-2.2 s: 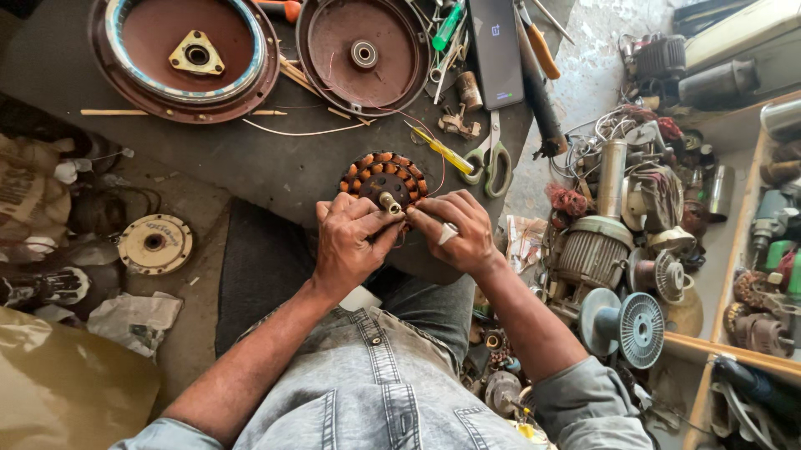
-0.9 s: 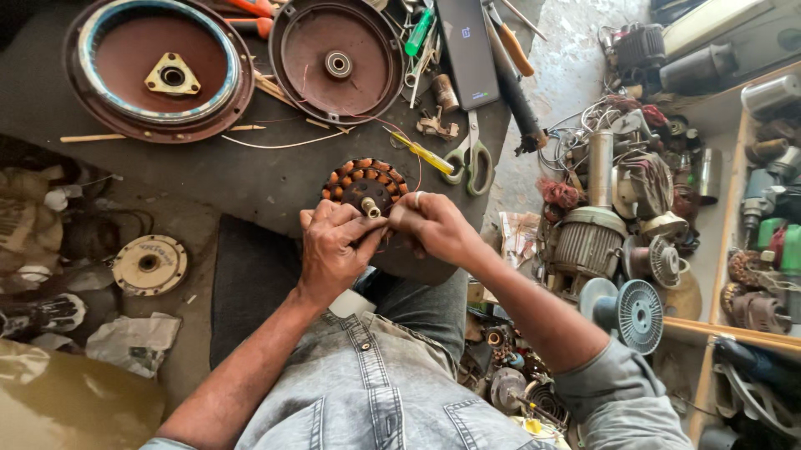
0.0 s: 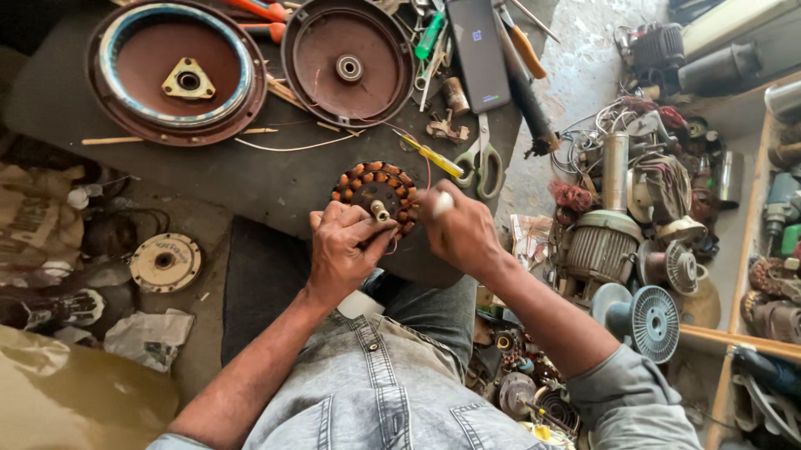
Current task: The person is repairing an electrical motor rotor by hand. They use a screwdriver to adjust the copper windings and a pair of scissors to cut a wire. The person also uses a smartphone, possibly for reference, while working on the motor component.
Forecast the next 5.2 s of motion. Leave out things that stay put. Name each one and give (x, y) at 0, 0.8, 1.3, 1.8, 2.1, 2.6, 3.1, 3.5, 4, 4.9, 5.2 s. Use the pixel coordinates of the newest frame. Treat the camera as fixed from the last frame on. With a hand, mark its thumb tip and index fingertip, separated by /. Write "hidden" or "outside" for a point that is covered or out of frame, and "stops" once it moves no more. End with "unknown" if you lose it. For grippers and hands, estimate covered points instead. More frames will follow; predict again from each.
round motor rotor with copper windings: (376, 200) (374, 199) (376, 201) (371, 200) (379, 197) (379, 197) (379, 197) (379, 197) (390, 200) (397, 198) (399, 199)
thin copper wire: (428, 165) (427, 165) (429, 162) (423, 164) (429, 166) (431, 161) (437, 163) (434, 163) (439, 160) (433, 133) (435, 132)
left hand: (392, 233)/(392, 226) (391, 229)/(392, 221) (391, 233)/(392, 225) (389, 236)/(388, 228) (384, 239)/(381, 230) (385, 244)/(378, 244) (388, 247)/(380, 246) (381, 228)/(373, 210) (412, 202)/(415, 191) (423, 176)/(421, 171) (429, 170)/(424, 167)
right hand: (419, 213)/(419, 204) (410, 221)/(407, 209) (410, 230)/(396, 223) (404, 224)/(403, 215) (401, 235)/(393, 232) (397, 226)/(387, 231) (422, 217)/(421, 207) (428, 214)/(436, 201) (380, 238)/(401, 220) (394, 220)/(399, 211) (392, 217)/(396, 206)

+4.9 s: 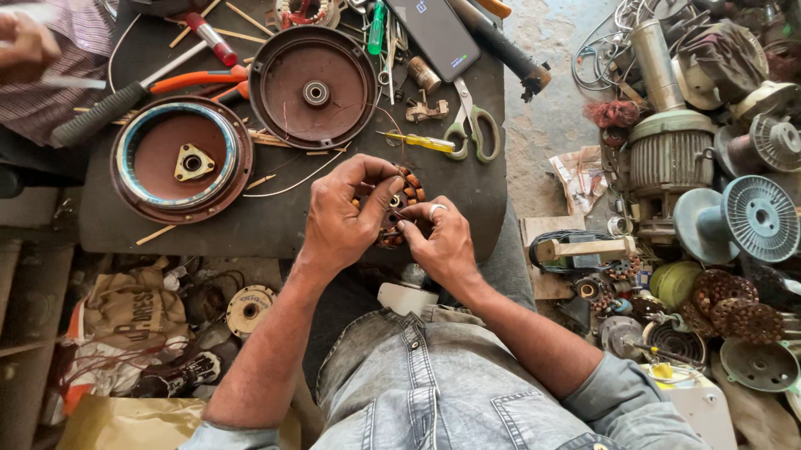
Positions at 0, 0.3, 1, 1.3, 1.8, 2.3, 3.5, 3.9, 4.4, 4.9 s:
thin copper wire: (398, 131) (399, 129) (403, 126) (397, 123) (396, 118) hidden (418, 145) (407, 136) (401, 130) (403, 129)
left hand: (394, 179)/(393, 174) (396, 171)/(393, 170) (400, 161)/(398, 159) (395, 155)/(391, 152) (395, 153)/(392, 153) (390, 144)/(388, 142) (394, 220)/(392, 212) (400, 208)/(396, 201) (400, 199)/(393, 194) (400, 196)/(393, 191)
right hand: (402, 223)/(406, 213) (401, 221)/(402, 209) (394, 214)/(400, 210) (400, 222)/(407, 206) (398, 220)/(404, 210) (402, 204)/(407, 178) (404, 231)/(409, 220) (402, 226)/(408, 206) (403, 231)/(405, 213) (405, 228)/(403, 212)

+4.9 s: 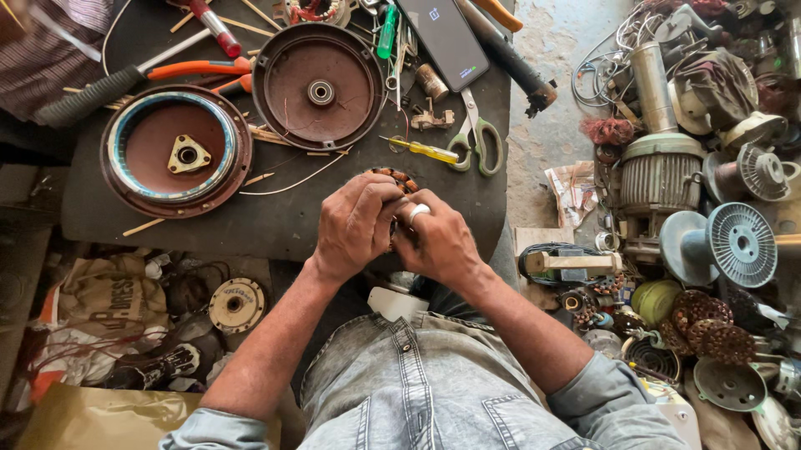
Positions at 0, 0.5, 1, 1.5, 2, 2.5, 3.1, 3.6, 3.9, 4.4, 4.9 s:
round motor rotor with copper windings: (386, 207) (388, 208) (385, 209) (387, 212) (386, 219) (379, 209) (369, 218) (367, 219) (370, 219) (377, 220) (376, 217)
left hand: (401, 197)/(394, 192) (403, 197)/(396, 191) (404, 197)/(397, 191) (400, 195)/(394, 190) (398, 186)/(395, 179) (415, 243)/(389, 232) (386, 239)/(366, 222) (376, 232)/(363, 228) (376, 231)/(360, 218) (385, 232)/(361, 209) (370, 237)/(361, 214)
right hand: (402, 229)/(401, 214) (403, 218)/(402, 210) (400, 222)/(402, 213) (397, 224)/(397, 212) (407, 210)/(404, 177) (391, 184)/(392, 177) (382, 185)/(381, 182) (385, 196)/(381, 193) (389, 201)/(387, 197) (406, 191)/(401, 188) (408, 180)/(409, 178)

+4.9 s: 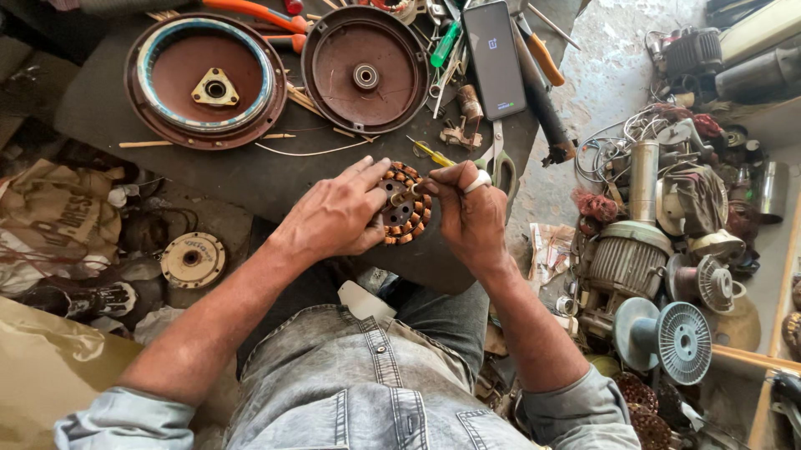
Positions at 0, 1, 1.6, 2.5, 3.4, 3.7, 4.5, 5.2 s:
round motor rotor with copper windings: (393, 204) (397, 202) (397, 204) (399, 205) (397, 209) (399, 209) (399, 205) (410, 207)
left hand: (377, 222)/(374, 199) (379, 218)/(381, 213) (383, 216)/(386, 212) (394, 226)/(390, 201) (385, 214)/(387, 196) (390, 227)/(389, 203) (398, 237)/(394, 200) (389, 235)/(394, 214)
right hand: (437, 178)/(439, 176) (438, 177)/(441, 174) (422, 180)/(418, 163) (429, 179)/(434, 177) (435, 186)/(433, 181) (442, 181)/(438, 177) (426, 207)/(437, 201) (447, 209)/(449, 208)

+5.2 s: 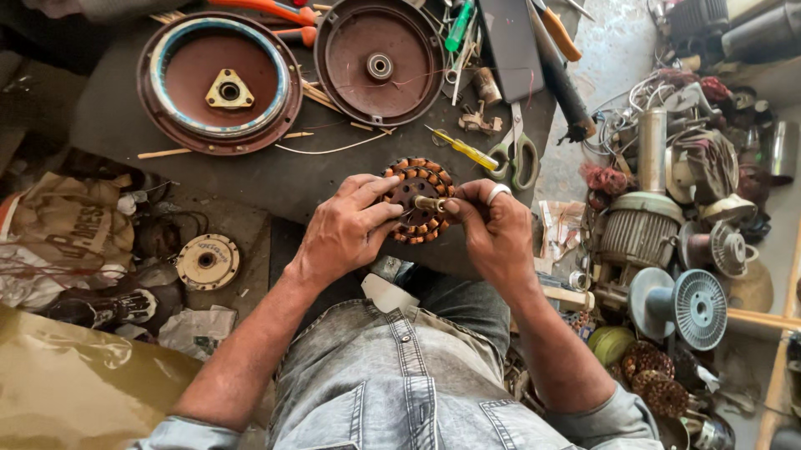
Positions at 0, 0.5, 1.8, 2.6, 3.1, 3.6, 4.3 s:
thin copper wire: (482, 87) (448, 84) hidden hidden hidden hidden (481, 167)
left hand: (394, 230)/(398, 208) (397, 228)/(403, 206) (404, 227)/(398, 207) (395, 232)/(390, 196) (377, 223)/(380, 211) (402, 238)/(394, 211) (435, 213)/(435, 204)
right hand: (453, 200)/(455, 199) (455, 197)/(453, 201) (445, 204)/(472, 168) (457, 199)/(460, 185) (421, 218)/(422, 207) (426, 224)/(413, 198) (502, 164)/(490, 157)

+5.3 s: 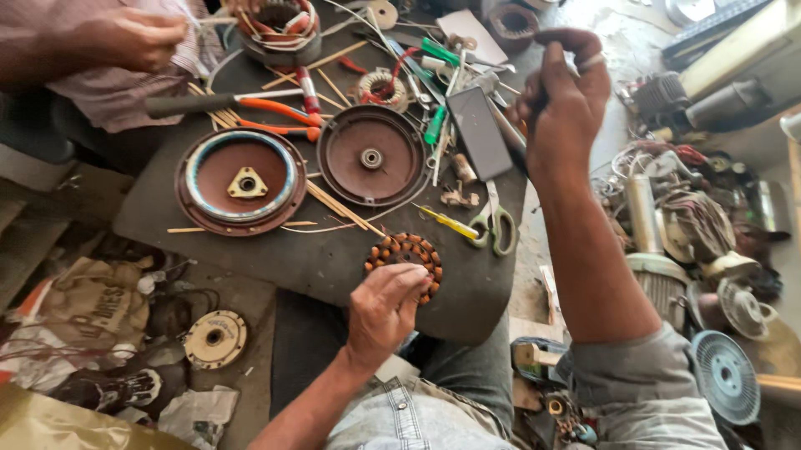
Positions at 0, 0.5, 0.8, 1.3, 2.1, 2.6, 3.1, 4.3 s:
round motor rotor with copper windings: (403, 267) (400, 257) (397, 259) (398, 256) (401, 246) (422, 270) (416, 264) (411, 265)
left hand: (429, 282)/(424, 272) (424, 280)/(423, 268) (427, 281)/(426, 268) (424, 282)/(426, 269) (424, 260)/(420, 242) (390, 305)/(408, 254) (411, 305)/(403, 279) (410, 302)/(408, 288)
right hand: (553, 52)/(549, 47) (380, 219)/(367, 186) (369, 135)/(365, 125) (451, 28)/(452, 24) (467, 136)/(457, 130) (441, 320)/(450, 258) (438, 292)/(440, 270) (420, 286)/(425, 277)

